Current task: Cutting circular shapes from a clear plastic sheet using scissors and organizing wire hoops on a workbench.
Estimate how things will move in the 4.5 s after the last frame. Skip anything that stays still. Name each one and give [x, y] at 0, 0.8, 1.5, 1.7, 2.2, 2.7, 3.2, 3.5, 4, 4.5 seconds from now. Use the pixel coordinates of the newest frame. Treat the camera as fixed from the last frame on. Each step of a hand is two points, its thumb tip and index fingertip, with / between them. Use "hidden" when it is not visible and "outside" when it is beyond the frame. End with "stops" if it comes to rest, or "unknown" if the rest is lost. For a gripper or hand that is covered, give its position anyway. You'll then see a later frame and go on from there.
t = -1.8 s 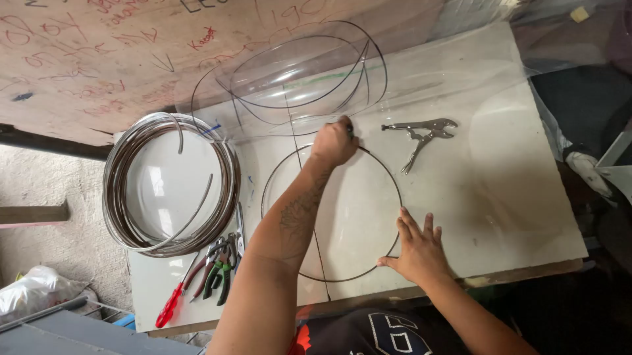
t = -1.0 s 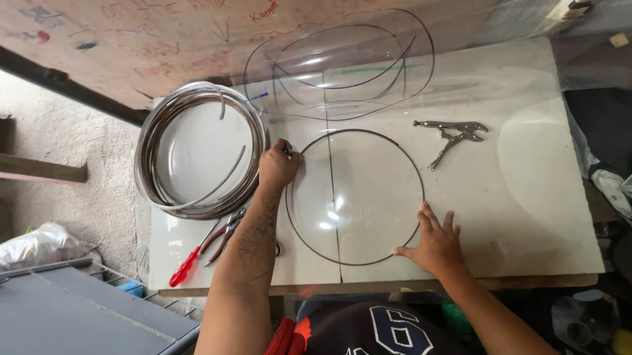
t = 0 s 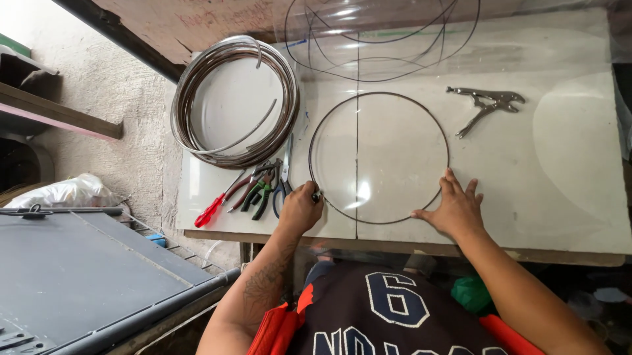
green marker pen: [317, 196] [360, 224] [390, 230] [403, 227] [387, 234] [386, 230] [434, 163] [456, 160] [457, 145] [429, 91]
left hand: [319, 199]/[314, 194] [360, 230]/[359, 222] [388, 236]/[392, 225] [401, 234]/[406, 223] [383, 245]/[378, 236] [384, 246]/[375, 236] [444, 172]/[437, 162] [458, 170]/[450, 163] [459, 155]/[448, 147] [432, 101]/[421, 97]

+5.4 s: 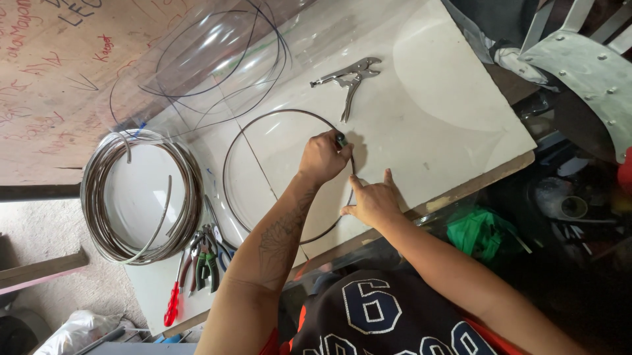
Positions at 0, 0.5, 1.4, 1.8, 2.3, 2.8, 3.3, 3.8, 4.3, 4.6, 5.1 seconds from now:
green marker pen: [341, 140] [347, 155] [301, 193] [327, 207] [354, 190] [355, 186] [327, 243] [275, 244] [323, 254] [332, 242] [318, 253]
left hand: [350, 148]/[341, 146] [354, 162]/[347, 157] [313, 195]/[306, 192] [334, 209]/[329, 197] [355, 202]/[357, 189] [354, 195]/[356, 182] [331, 261]/[335, 244] [282, 264]/[281, 246] [324, 263]/[324, 248] [331, 255]/[334, 239] [320, 268]/[319, 250]
right hand: [340, 210]/[353, 179] [340, 212]/[354, 181] [331, 215]/[348, 180] [362, 176]/[347, 164] [374, 170]/[349, 157] [372, 171]/[349, 157] [371, 169]/[349, 158] [366, 179]/[351, 165] [341, 202]/[349, 171] stops

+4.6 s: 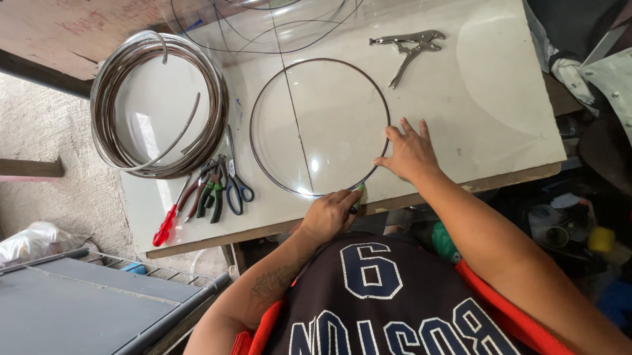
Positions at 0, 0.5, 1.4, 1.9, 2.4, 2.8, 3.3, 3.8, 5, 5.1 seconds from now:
green marker pen: [357, 197] [339, 205] [308, 183] [295, 186] [275, 192] [306, 182] [326, 176] [332, 165] [323, 193] [322, 193]
left hand: [352, 210]/[360, 194] [338, 219]/[342, 202] [313, 200]/[316, 194] [306, 205]/[305, 194] [279, 212]/[283, 197] [316, 202]/[303, 196] [210, 202]/[210, 198] [227, 181]/[219, 172] [309, 184]/[304, 181] [309, 187]/[303, 183]
right hand: [373, 163]/[388, 134] [374, 163]/[389, 133] [382, 166]/[400, 139] [398, 175]/[404, 150] [392, 169]/[397, 145] [297, 180]/[295, 177] [313, 178]/[317, 173] [322, 168]/[324, 164] [319, 200]/[321, 199] [318, 204]/[319, 202]

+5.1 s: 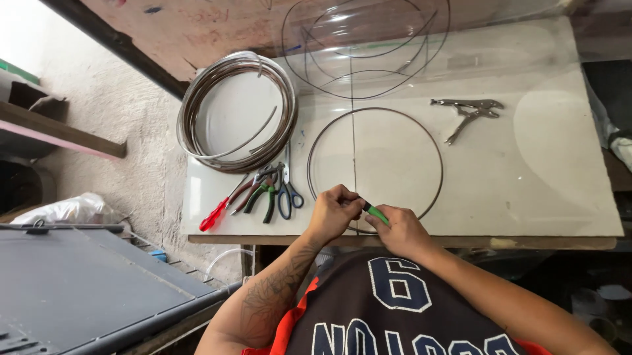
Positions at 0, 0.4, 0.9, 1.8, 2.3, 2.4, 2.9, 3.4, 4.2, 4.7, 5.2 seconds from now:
green marker pen: [374, 211] [348, 208] [304, 197] [244, 182] [233, 182] stops
clear plastic sheet with traced circles: [427, 121] [427, 121] [427, 121] [427, 121] [427, 121] [423, 124] [424, 127] [421, 146] [428, 138] [423, 133] [421, 133]
thin wire hoop: [375, 171] [375, 171] [375, 171] [375, 171] [375, 171] [375, 171] [373, 141] [376, 127] [388, 126] [391, 122] [390, 107]
left hand: [363, 203]/[357, 199] [341, 192]/[335, 187] [254, 206]/[250, 188] [240, 188]/[246, 175] [316, 233]/[313, 219] [330, 241]/[318, 219] [337, 210]/[318, 188] [331, 186]/[316, 158] [352, 186]/[321, 163] [347, 179]/[322, 155] [361, 225]/[352, 197]
right hand: [369, 220]/[369, 220] [356, 231]/[359, 203] [413, 222]/[412, 214] [426, 214]/[428, 209] [441, 223]/[449, 201] [438, 229]/[448, 205] [436, 197]/[445, 174] [425, 180]/[442, 149] [408, 237]/[415, 217] [414, 210]/[420, 188] [406, 177]/[417, 158]

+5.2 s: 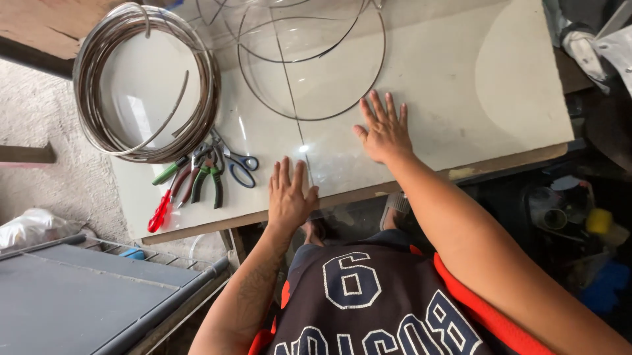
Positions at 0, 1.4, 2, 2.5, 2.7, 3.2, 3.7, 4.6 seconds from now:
clear plastic sheet with traced circles: [365, 69] [368, 46] [375, 27] [370, 28] [360, 14] [354, 10] [357, 13] [359, 24]
thin wire hoop: [311, 49] [297, 29] [297, 29] [297, 29] [297, 29] [297, 29] [297, 29] [300, 93]
left hand: [316, 189]/[300, 162] [342, 131]/[312, 102] [291, 48]/[301, 9] [231, 45]/[210, 43] outside outside/[180, 5] outside outside
right hand: [354, 127]/[363, 100] [376, 166]/[383, 135] [378, 166]/[385, 133] [378, 166]/[385, 133] [378, 166]/[385, 134] [374, 164]/[382, 130] [375, 166]/[383, 133] [374, 164]/[376, 129]

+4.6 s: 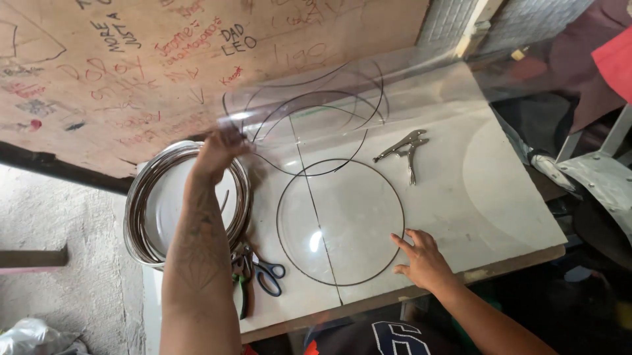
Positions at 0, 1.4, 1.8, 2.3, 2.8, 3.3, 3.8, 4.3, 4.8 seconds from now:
clear plastic sheet with traced circles: [370, 153] [374, 170] [376, 167] [378, 184] [378, 192] [380, 186] [383, 183] [375, 182] [379, 176]
thin wire hoop: [341, 222] [330, 248] [337, 239] [341, 257] [347, 282] [347, 276] [353, 267] [341, 262] [350, 251]
left hand: [260, 146]/[251, 142] [293, 208]/[282, 194] [357, 288]/[339, 258] [354, 278]/[339, 249] [372, 319]/[341, 259] [362, 317]/[345, 262] [373, 303]/[348, 257] [379, 288]/[379, 253] [383, 289]/[394, 257]
right hand: [395, 267]/[393, 235] [395, 268]/[392, 236] [394, 247]/[389, 216] [425, 253]/[423, 232] [419, 293]/[419, 272] [402, 257]/[401, 234] [406, 262]/[405, 235] [402, 260]/[401, 234] [406, 260]/[406, 235]

